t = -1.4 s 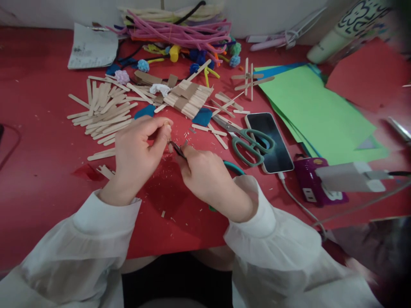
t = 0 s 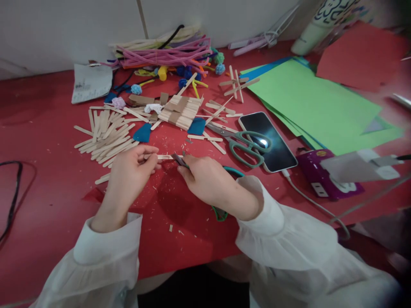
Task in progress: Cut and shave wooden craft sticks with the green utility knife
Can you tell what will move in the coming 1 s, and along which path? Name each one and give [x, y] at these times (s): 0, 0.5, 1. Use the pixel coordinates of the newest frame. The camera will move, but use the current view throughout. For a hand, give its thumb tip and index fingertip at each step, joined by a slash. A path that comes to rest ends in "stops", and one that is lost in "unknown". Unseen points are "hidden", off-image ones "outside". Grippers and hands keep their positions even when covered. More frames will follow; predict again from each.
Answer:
left hand: [158, 155]/[159, 153] [162, 159]/[163, 164] [164, 161]/[164, 165]

